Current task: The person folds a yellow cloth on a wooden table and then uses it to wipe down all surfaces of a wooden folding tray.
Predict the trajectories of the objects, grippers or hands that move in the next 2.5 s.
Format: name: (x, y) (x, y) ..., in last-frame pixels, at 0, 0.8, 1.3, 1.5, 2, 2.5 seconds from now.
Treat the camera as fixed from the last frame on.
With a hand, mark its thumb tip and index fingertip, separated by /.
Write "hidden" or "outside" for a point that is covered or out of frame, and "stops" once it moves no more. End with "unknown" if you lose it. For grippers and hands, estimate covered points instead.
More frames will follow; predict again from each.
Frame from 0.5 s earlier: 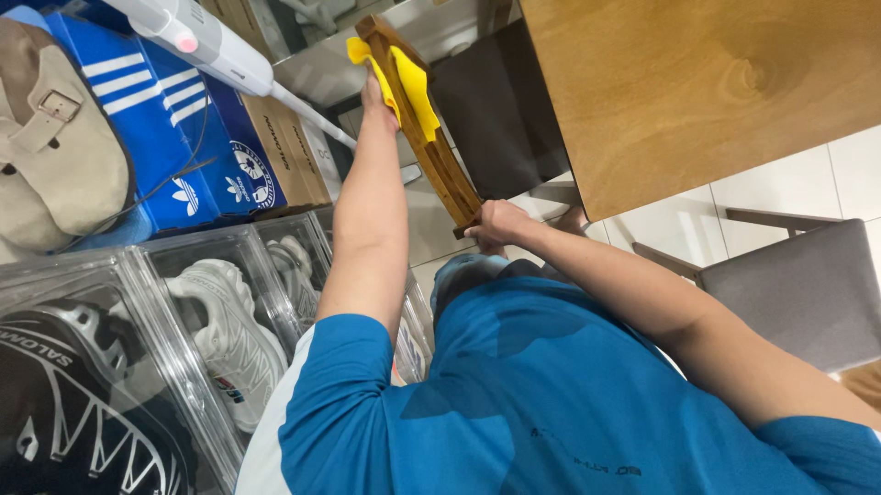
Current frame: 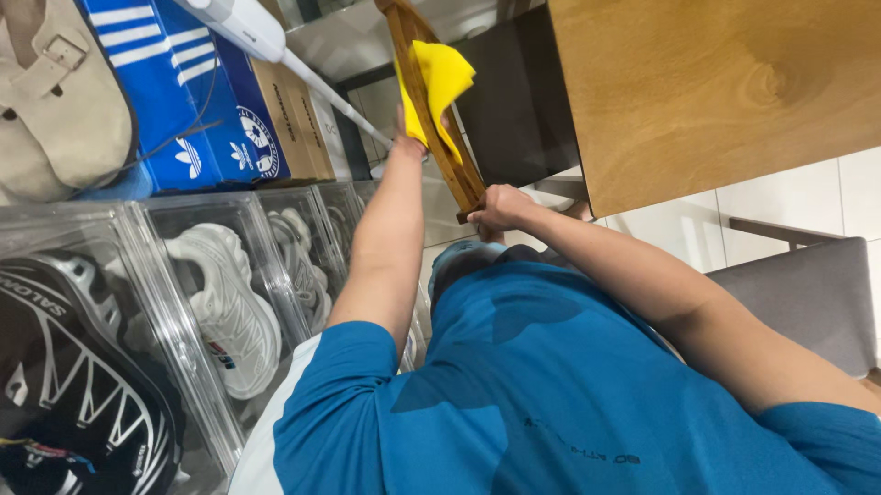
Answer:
yellow cloth: (432, 88) (402, 141) (466, 169) (459, 146) (439, 90) (440, 73)
left hand: (411, 79)/(437, 78) (383, 154)/(400, 147) (471, 179)/(465, 166) (462, 140)/(460, 137) (431, 73)/(439, 77) (414, 48)/(431, 48)

